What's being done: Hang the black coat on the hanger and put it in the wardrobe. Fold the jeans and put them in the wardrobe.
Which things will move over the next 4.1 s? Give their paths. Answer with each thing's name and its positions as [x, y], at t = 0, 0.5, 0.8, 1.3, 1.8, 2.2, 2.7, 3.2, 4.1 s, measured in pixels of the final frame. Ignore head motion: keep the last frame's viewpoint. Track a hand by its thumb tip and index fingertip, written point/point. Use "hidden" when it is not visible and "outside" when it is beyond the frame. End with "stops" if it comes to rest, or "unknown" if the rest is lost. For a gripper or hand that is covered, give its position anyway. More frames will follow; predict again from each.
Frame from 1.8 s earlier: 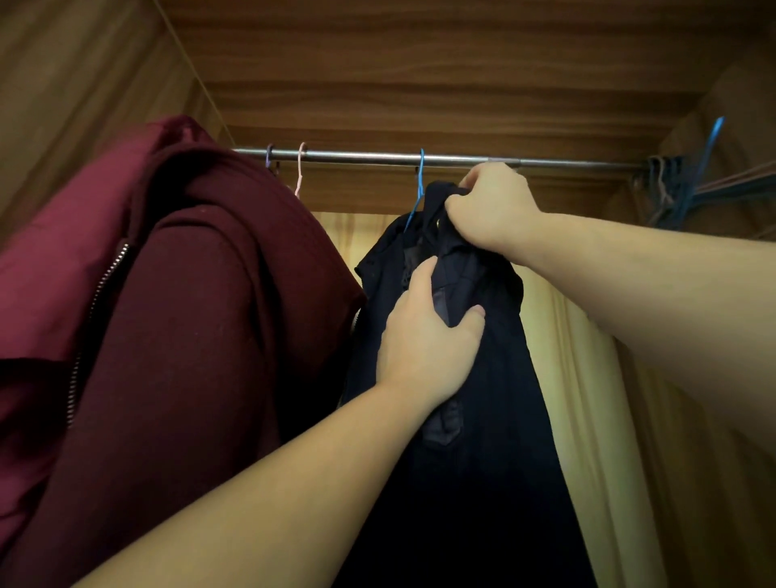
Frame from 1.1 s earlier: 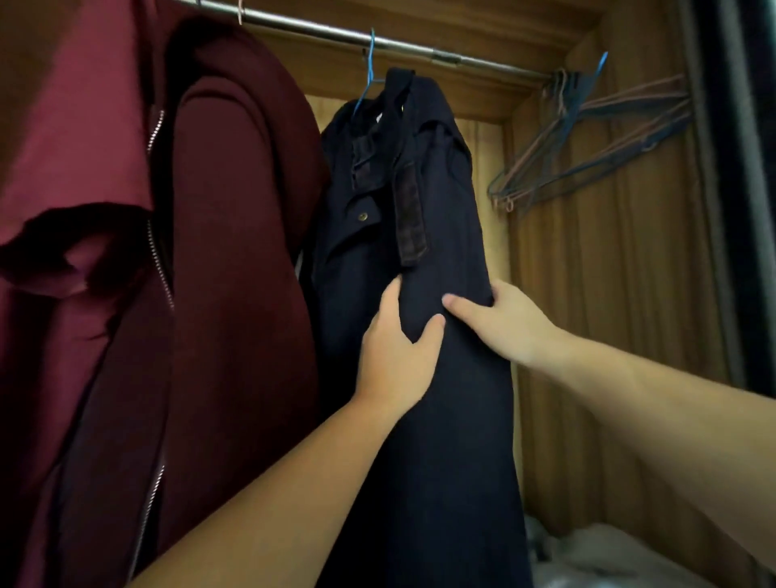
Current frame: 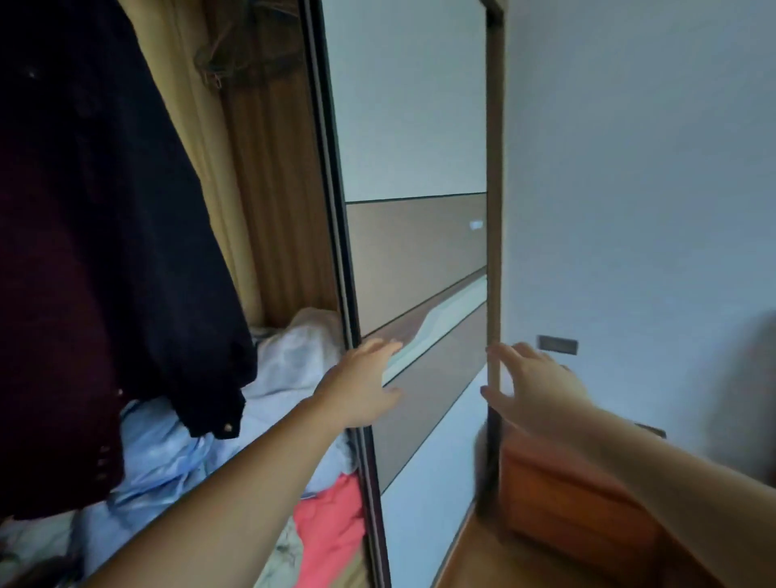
left hand: [401, 387]/[400, 339] [661, 536]/[675, 482] outside unknown
right hand: [476, 380]/[483, 338] outside unknown

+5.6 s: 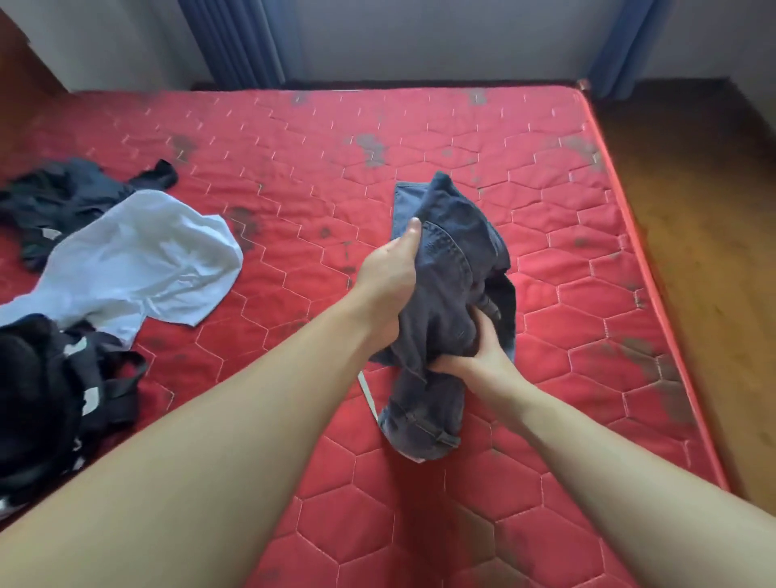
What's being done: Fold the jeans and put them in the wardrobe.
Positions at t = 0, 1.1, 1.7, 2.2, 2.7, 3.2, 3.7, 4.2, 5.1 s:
blue jeans: [446, 303] [448, 395] [435, 419] [442, 409] [456, 397] [444, 267] [435, 115] outside [435, 391]
left hand: [421, 218]/[442, 245] [386, 462]/[383, 433] [345, 488]/[366, 461] [368, 476]/[355, 476] [333, 452]/[360, 401] [378, 111]/[387, 113] outside unknown
right hand: [428, 364]/[455, 309] [404, 563]/[394, 494] [480, 561]/[484, 539] [487, 481]/[487, 480] [621, 460]/[595, 448] [569, 144]/[540, 146] outside unknown

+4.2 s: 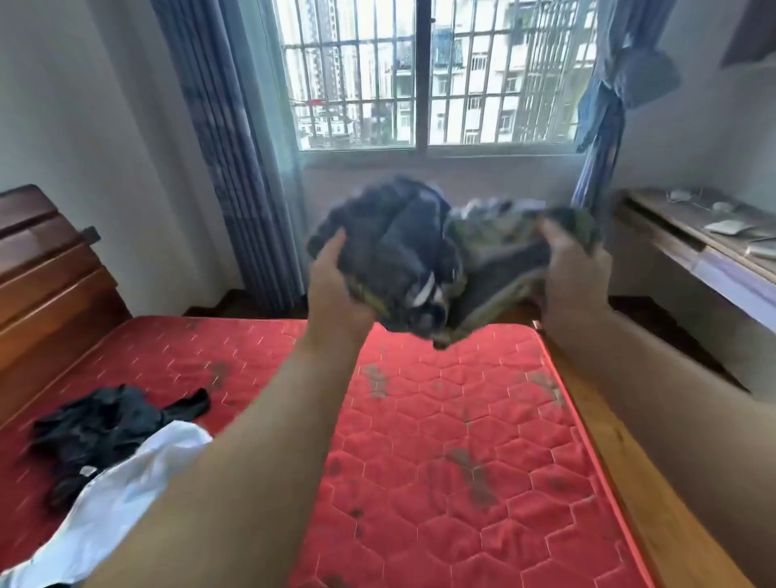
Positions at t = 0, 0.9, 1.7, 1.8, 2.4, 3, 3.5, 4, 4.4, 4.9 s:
blue jeans: [430, 261] outside outside outside outside outside outside outside outside outside
left hand: [350, 224]/[376, 211] outside outside outside outside outside [337, 577]/[342, 548] [305, 574]/[309, 544] [300, 576]/[296, 537] [316, 575]/[311, 540]
right hand: [537, 213]/[533, 224] outside outside outside [409, 570]/[436, 580] [347, 574]/[347, 568] [349, 577]/[353, 561] [304, 522]/[312, 501] [320, 502]/[320, 483] [305, 446]/[312, 437]

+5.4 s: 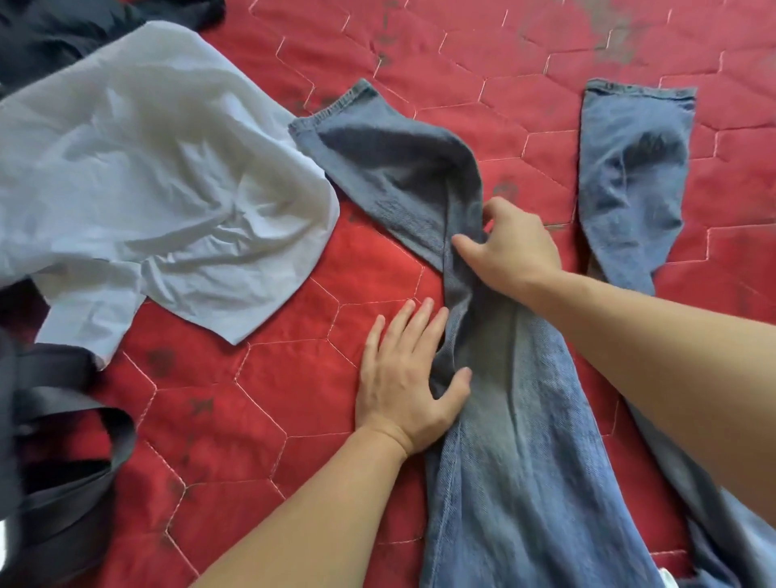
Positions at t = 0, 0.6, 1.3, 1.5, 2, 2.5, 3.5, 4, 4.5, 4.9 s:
blue jeans: [533, 424] [562, 401] [547, 376] [546, 366] [530, 352] [555, 384] [554, 520] [520, 397] [508, 322] [507, 302]
left hand: [466, 368]/[447, 309] [450, 365]/[448, 318] [448, 371]/[446, 325] [452, 373]/[448, 326] [450, 371]/[446, 325] [450, 367]/[448, 319] [390, 433]/[384, 443] [450, 264]/[431, 236] [436, 236]/[431, 190] [430, 232]/[426, 189]
right hand: [456, 233]/[478, 228] [490, 182]/[514, 182] [448, 167]/[483, 194] [454, 135]/[478, 165] [383, 108]/[379, 128] [481, 147]/[469, 111] [520, 421]/[537, 360] [470, 239]/[480, 240] [468, 114]/[487, 132] [499, 82]/[494, 98]

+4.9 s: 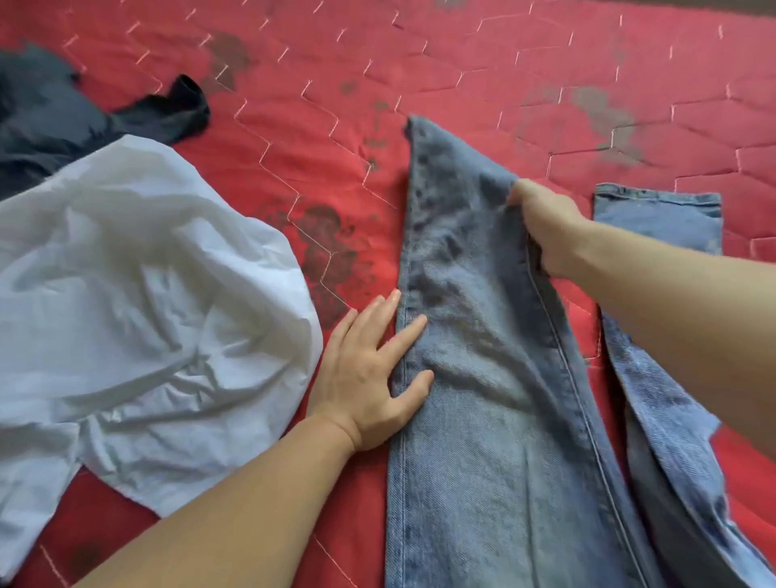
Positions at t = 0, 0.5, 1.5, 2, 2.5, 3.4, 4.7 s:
blue jeans: [527, 461] [525, 452] [533, 533] outside outside outside outside
left hand: [429, 371]/[422, 312] [422, 374]/[416, 319] [415, 362]/[409, 311] [398, 550]/[399, 503] outside outside outside
right hand: [498, 195]/[494, 208] [494, 136]/[474, 129] [464, 276]/[455, 271] outside outside outside outside

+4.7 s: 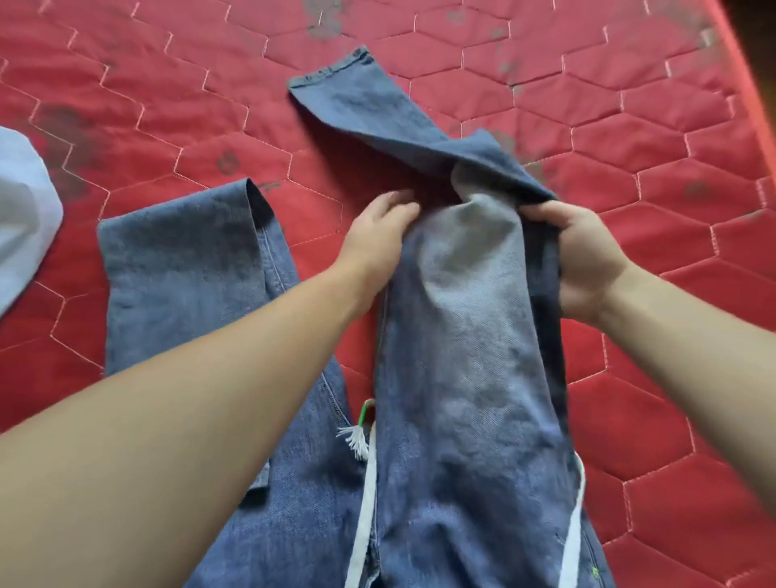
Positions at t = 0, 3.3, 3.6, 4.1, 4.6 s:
blue jeans: [418, 412] [481, 372] [419, 434] [413, 434] [401, 452]
left hand: [415, 199]/[425, 192] [399, 193]/[419, 175] [478, 241]/[450, 256] [460, 259]/[441, 273] [479, 371]/[478, 350]
right hand: [506, 213]/[474, 217] [579, 151]/[564, 136] [561, 316]/[533, 307] [538, 281]/[560, 301] [513, 350]/[543, 364]

